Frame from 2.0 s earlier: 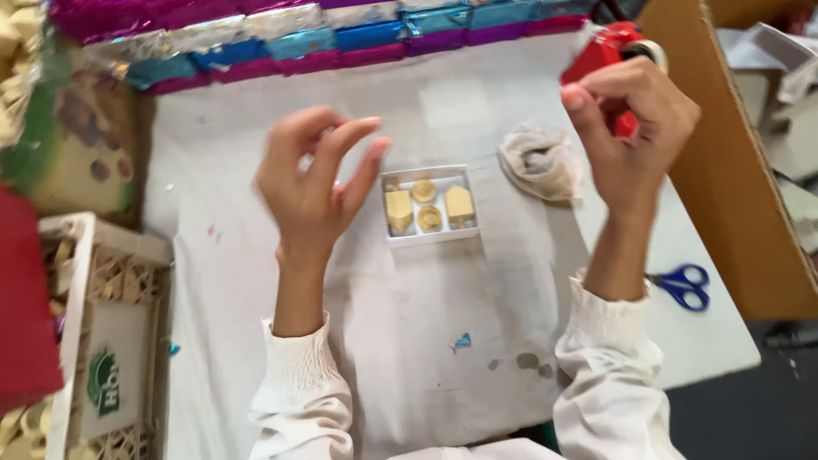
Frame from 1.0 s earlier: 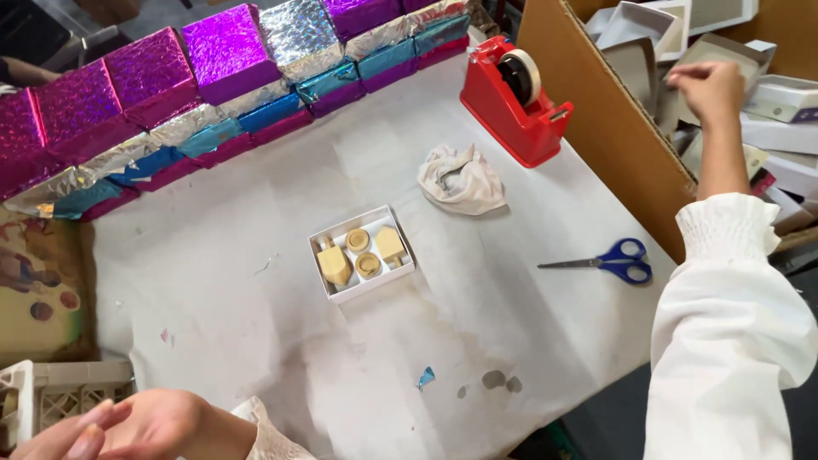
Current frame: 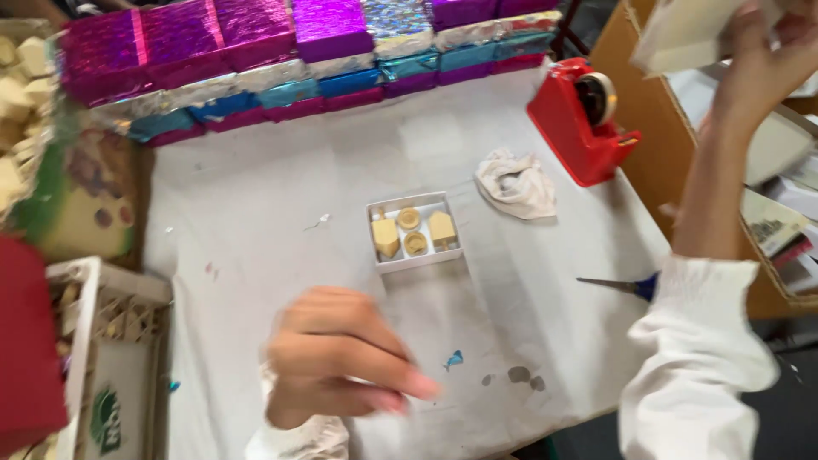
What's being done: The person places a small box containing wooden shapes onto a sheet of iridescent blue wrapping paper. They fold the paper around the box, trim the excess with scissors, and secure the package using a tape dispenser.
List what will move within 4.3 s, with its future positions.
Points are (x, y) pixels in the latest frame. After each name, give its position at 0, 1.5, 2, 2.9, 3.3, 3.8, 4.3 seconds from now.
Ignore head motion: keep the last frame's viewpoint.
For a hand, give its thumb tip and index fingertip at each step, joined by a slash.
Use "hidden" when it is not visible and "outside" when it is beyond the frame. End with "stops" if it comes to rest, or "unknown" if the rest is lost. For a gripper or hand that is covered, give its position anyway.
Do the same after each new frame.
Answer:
cream floral box lid: (697, 32) (417, 176) (429, 110) (399, 142) (381, 181) (390, 204) (399, 209)
small piece of clear tape: hidden hidden hidden (297, 99) (317, 114) (318, 125) (329, 134)
left hand: (407, 425)/(418, 380) (388, 182)/(377, 127) (511, 268)/(500, 237) (365, 159)/(284, 113) (354, 172)/(298, 119) (364, 185)/(305, 137) (379, 208)/(317, 144)
right hand: (753, 9)/outside (474, 154)/(445, 154) (479, 101)/(477, 98) (438, 140)/(428, 136) (426, 177)/(419, 187) (432, 225)/(406, 212) (413, 200)/(418, 173)

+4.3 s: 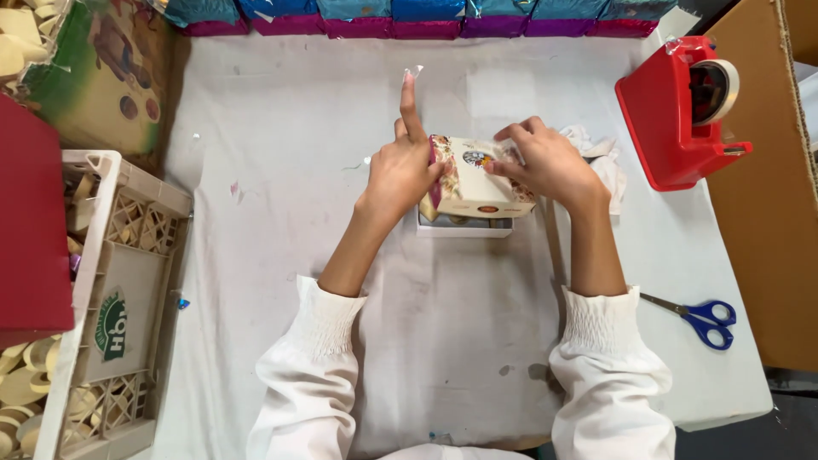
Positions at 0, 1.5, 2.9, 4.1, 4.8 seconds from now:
cream floral box lid: (476, 176) (470, 197) stops
small piece of clear tape: (414, 70) (438, 106) (509, 131) hidden hidden
left hand: (447, 169)/(399, 80) (446, 221)/(428, 106) (490, 143)/(504, 141) (458, 118)/(459, 91) (452, 155)/(450, 109)
right hand: (488, 168)/(499, 138) (501, 235)/(477, 158) (517, 132)/(523, 123) (698, 165)/(721, 168) (658, 118)/(711, 99)

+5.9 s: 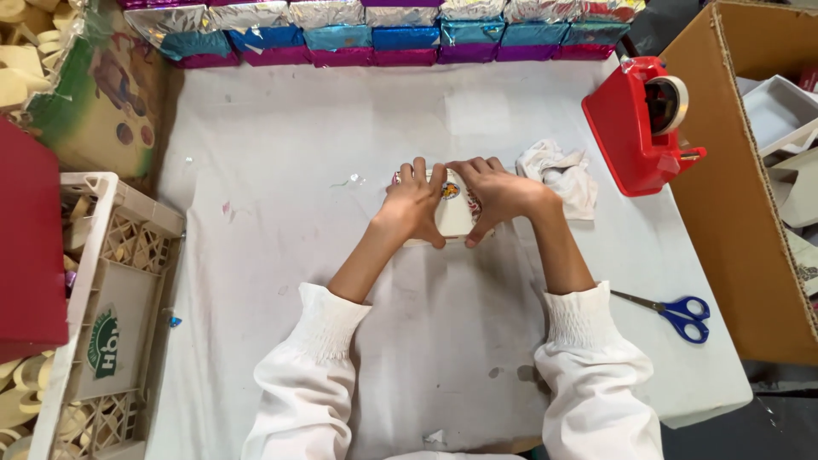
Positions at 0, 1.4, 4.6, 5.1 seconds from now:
cream floral box lid: (447, 204) (437, 185) (388, 238) (388, 238)
left hand: (435, 244)/(435, 174) (408, 162)/(397, 143) unknown
right hand: (476, 248)/(451, 165) (456, 172)/(452, 136) unknown

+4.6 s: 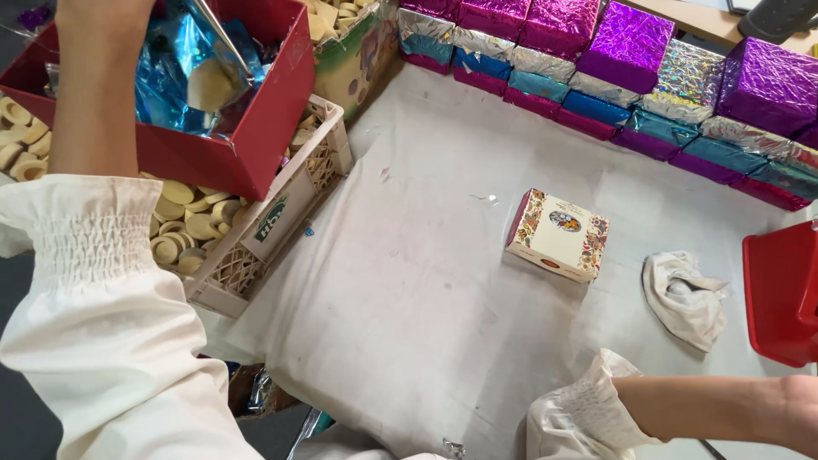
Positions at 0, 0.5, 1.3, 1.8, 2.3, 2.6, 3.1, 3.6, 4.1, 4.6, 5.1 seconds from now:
iridescent blue wrapping sheet: hidden hidden (599, 181) (572, 185) (651, 170) (661, 160) (615, 144) (643, 135) (591, 227) (602, 222) (560, 230)

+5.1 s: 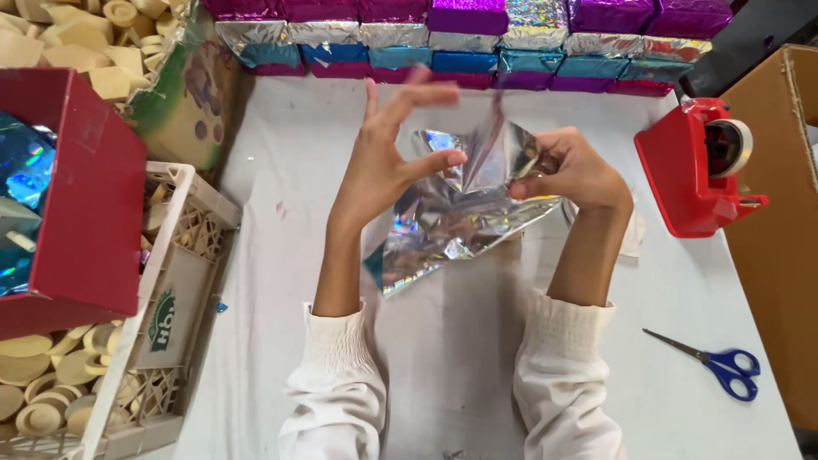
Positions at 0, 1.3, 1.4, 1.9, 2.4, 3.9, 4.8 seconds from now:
iridescent blue wrapping sheet: (460, 204) (459, 180) (438, 166) (429, 129) (473, 167) (432, 190) (422, 185)
left hand: (462, 160)/(434, 76) (446, 130)/(426, 72) (410, 107)/(382, 59) (362, 83)/(338, 59) (395, 91)/(375, 72) (462, 238)/(452, 214) (453, 212)/(454, 181)
right hand: (515, 194)/(508, 165) (539, 140)/(524, 125) (569, 137)/(523, 105) (514, 153)/(514, 107) (587, 93)/(612, 83) (514, 170)/(507, 164) (507, 196)/(503, 192)

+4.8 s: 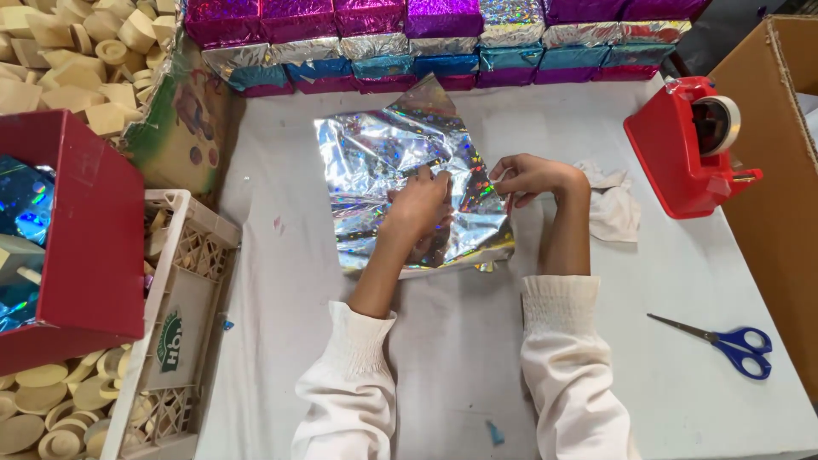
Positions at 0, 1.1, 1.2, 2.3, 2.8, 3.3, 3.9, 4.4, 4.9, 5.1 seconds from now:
cream floral box lid: hidden (563, 132) (563, 122) (458, 158) (458, 138) (469, 154) (467, 209) (466, 201) stops
iridescent blue wrapping sheet: (412, 185) (430, 182) (436, 182) (452, 204) (463, 194) (472, 197) (461, 203) stops
left hand: (444, 210)/(442, 178) (471, 225)/(460, 187) (475, 228)/(466, 190) (518, 255)/(498, 193) (525, 265)/(533, 207) (532, 258)/(534, 201) (510, 298)/(510, 260) (493, 273)/(486, 266) stops
right hand: (496, 189)/(493, 186) (582, 131)/(618, 110) (585, 121)/(621, 101) (480, 137)/(488, 124) (480, 129)/(489, 97) (494, 173)/(486, 135) (494, 214)/(488, 184) (494, 213)/(491, 188) (484, 212)/(491, 183) (487, 206)/(499, 172)

